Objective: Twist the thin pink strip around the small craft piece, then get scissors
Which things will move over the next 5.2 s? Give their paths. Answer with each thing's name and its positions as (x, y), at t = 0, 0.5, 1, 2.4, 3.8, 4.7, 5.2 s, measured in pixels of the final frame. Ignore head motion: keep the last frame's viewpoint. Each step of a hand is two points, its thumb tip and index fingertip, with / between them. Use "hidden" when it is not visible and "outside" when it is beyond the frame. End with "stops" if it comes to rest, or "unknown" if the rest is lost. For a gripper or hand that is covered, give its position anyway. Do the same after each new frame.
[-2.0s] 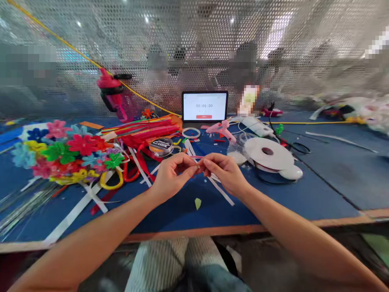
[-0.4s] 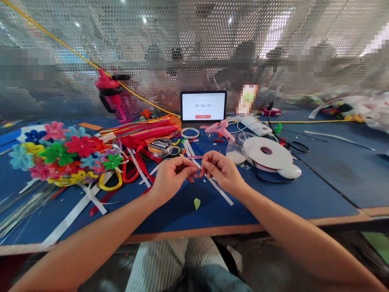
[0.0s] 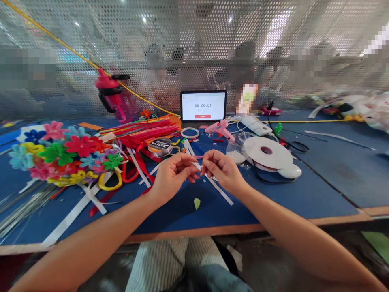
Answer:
left hand: (197, 168)/(197, 163) (198, 170)/(198, 165) (199, 170)/(197, 172) (197, 168)/(194, 171) (201, 169)/(199, 171) stops
right hand: (204, 160)/(204, 164) (205, 159)/(205, 163) (207, 157)/(208, 161) (213, 150)/(214, 154) (202, 163)/(202, 165) (200, 163)/(203, 168) (202, 161)/(204, 168)

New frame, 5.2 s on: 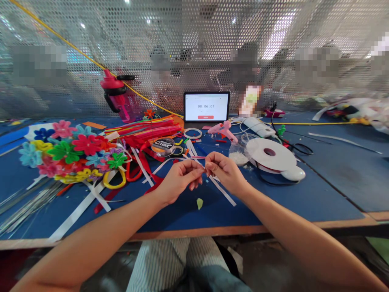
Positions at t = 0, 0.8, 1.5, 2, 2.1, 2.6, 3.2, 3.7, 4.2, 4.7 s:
left hand: (205, 168)/(203, 173) (206, 169)/(200, 175) (199, 163)/(199, 167) (195, 162)/(198, 157) (205, 172)/(205, 163) (205, 170)/(204, 172) (206, 169)/(204, 172) (205, 171)/(202, 173) (196, 162)/(196, 159) (209, 172)/(215, 167)
right hand: (206, 162)/(208, 168) (208, 158)/(210, 166) (212, 154)/(213, 161) (213, 153)/(214, 160) (210, 155)/(211, 162) (205, 161)/(206, 166) (203, 163)/(205, 166) (208, 158)/(209, 164) (212, 154)/(213, 161) (213, 155)/(213, 160)

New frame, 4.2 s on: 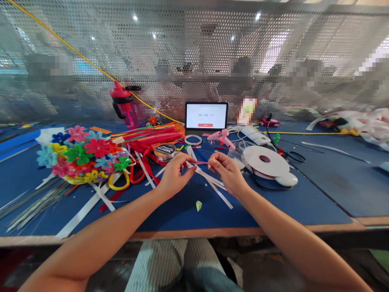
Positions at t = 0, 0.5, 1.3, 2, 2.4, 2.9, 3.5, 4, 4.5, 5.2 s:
left hand: (196, 166)/(196, 163) (208, 175)/(213, 171) (192, 160)/(192, 159) (202, 171)/(203, 174) (203, 171)/(203, 174) (203, 173)/(202, 175) (203, 175)/(202, 176) (199, 169)/(200, 170) (199, 169)/(198, 171) (198, 169)/(197, 173)
right hand: (211, 159)/(212, 165) (212, 160)/(212, 165) (203, 166)/(204, 170) (203, 168)/(203, 171) (204, 167)/(204, 171) (202, 169)/(203, 171) (202, 170)/(203, 172) (204, 170)/(203, 166) (202, 174)/(200, 169) (205, 173)/(200, 172)

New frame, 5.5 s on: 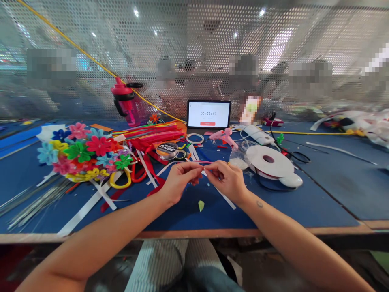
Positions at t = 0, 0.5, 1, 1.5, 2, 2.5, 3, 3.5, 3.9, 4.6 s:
left hand: (202, 170)/(204, 170) (201, 167)/(201, 166) (199, 164)/(203, 163) (199, 164)/(203, 163) (198, 164)/(202, 165) (199, 164)/(203, 166) (201, 167)/(206, 165) (201, 170)/(207, 166) (200, 168)/(205, 167) (195, 163)/(200, 165)

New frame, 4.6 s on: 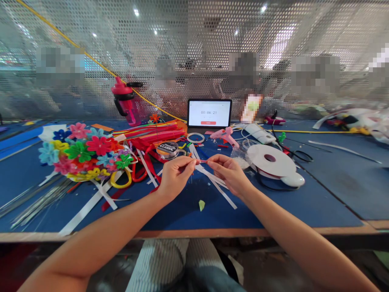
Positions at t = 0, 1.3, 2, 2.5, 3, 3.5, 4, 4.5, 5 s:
left hand: (195, 162)/(200, 164) (191, 160)/(194, 164) (196, 164)/(197, 169) (198, 168)/(198, 171) (199, 169)/(201, 172) (201, 166)/(202, 169) (203, 169)/(203, 173) (202, 168)/(202, 174) (199, 164)/(199, 169)
right hand: (209, 163)/(209, 164) (217, 155)/(216, 158) (217, 158)/(207, 154) (205, 168)/(204, 169) (210, 166)/(219, 174) (210, 165)/(225, 171) (209, 168)/(222, 172) stops

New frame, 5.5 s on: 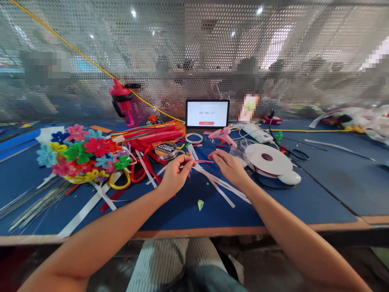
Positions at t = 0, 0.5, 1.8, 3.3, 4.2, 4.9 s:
left hand: (193, 162)/(195, 165) (196, 166)/(196, 168) (197, 172)/(199, 174) (201, 173)/(202, 167) (192, 164)/(192, 155) (199, 171)/(200, 175)
right hand: (214, 156)/(210, 159) (200, 172)/(199, 173) (204, 170)/(202, 175) (206, 165)/(203, 170) stops

